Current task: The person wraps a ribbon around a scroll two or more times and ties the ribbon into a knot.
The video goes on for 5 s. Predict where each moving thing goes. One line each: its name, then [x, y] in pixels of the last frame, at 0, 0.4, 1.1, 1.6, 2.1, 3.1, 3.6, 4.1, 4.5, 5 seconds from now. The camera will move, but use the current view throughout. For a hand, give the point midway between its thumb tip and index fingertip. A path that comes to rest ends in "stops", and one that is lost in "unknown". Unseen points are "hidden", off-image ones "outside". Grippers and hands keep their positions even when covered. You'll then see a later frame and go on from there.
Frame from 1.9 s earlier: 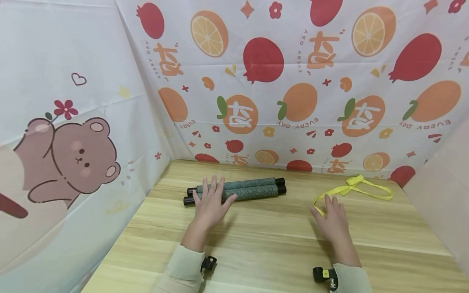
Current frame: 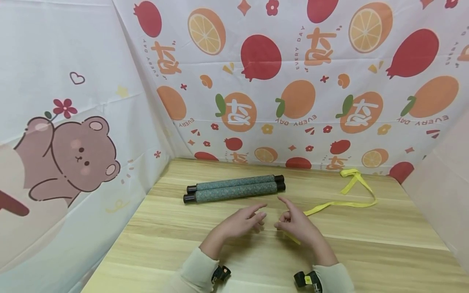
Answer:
yellow ribbon: [339, 204] [336, 206] [333, 207] [330, 210] [329, 214] [323, 225] [305, 239] [294, 234] [288, 232] [285, 230]
left hand: [255, 209] [259, 215] [259, 225] [253, 225] [250, 231] [226, 234] [202, 227] [185, 221] [175, 221] [167, 217]
right hand: [264, 210] [256, 209] [245, 217] [247, 225] [242, 234] [256, 246] [275, 247] [298, 243] [321, 244] [346, 244]

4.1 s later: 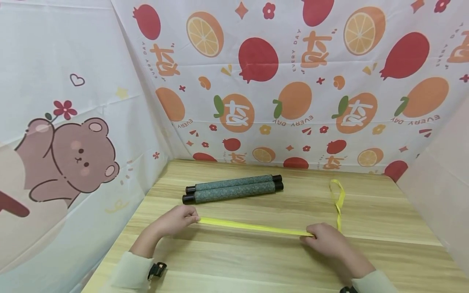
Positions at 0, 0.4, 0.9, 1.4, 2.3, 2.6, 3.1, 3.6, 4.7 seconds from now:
yellow ribbon: [292, 232] [286, 230] stops
left hand: [185, 221] [174, 221] [167, 218] [163, 216] [164, 215] [166, 216] [162, 214] stops
right hand: [296, 241] [319, 241] [343, 242] [361, 241] [371, 238] [368, 238] [369, 235] [369, 232] [361, 233]

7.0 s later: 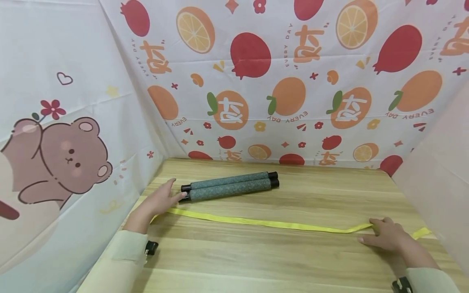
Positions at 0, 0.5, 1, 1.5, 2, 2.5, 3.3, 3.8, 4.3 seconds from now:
green rolled scroll with black ends: [230, 186] [230, 186] [230, 186] [228, 186] [229, 185] [229, 185] [232, 185] [240, 185] [246, 197]
left hand: [168, 186] [195, 176] [218, 183] [218, 186] [218, 186] [217, 186] [221, 184] [228, 186] [231, 193]

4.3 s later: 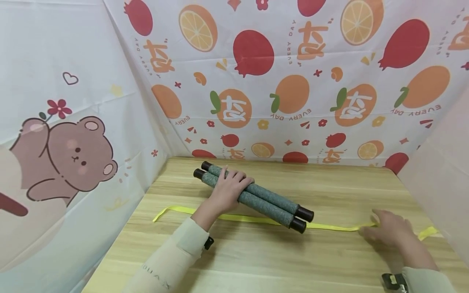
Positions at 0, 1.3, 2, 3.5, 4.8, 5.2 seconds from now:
green rolled scroll with black ends: [249, 195] [257, 211] [257, 211] [258, 210] [271, 222] [270, 224]
left hand: [235, 191] [249, 206] [250, 205] [242, 185] [260, 202] [259, 204]

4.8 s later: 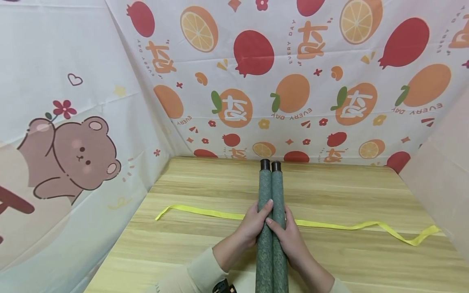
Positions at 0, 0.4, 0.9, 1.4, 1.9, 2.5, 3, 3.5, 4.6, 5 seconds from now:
left hand: [261, 200] [260, 203] [258, 204] [257, 207] [258, 211] [256, 211] [257, 207] [257, 208] [257, 211] [256, 212]

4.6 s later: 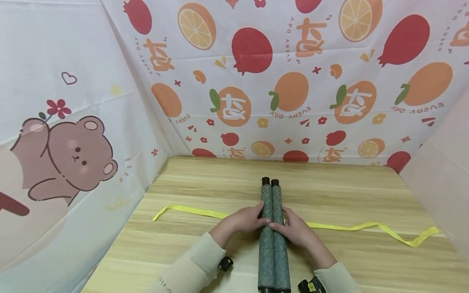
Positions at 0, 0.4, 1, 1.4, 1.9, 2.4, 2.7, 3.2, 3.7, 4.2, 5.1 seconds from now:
yellow ribbon: [309, 225] [309, 225] [309, 225] [309, 225] [309, 225] [309, 225] [292, 211] [289, 210] [291, 206] [290, 202] [290, 192]
left hand: [255, 211] [254, 211] [254, 209] [254, 207] [246, 217] [241, 219] [239, 219] [238, 221] [237, 208] [240, 191] [254, 187]
right hand: [264, 215] [264, 215] [264, 213] [265, 211] [270, 209] [279, 218] [285, 224] [285, 224] [290, 209] [296, 196] [282, 184]

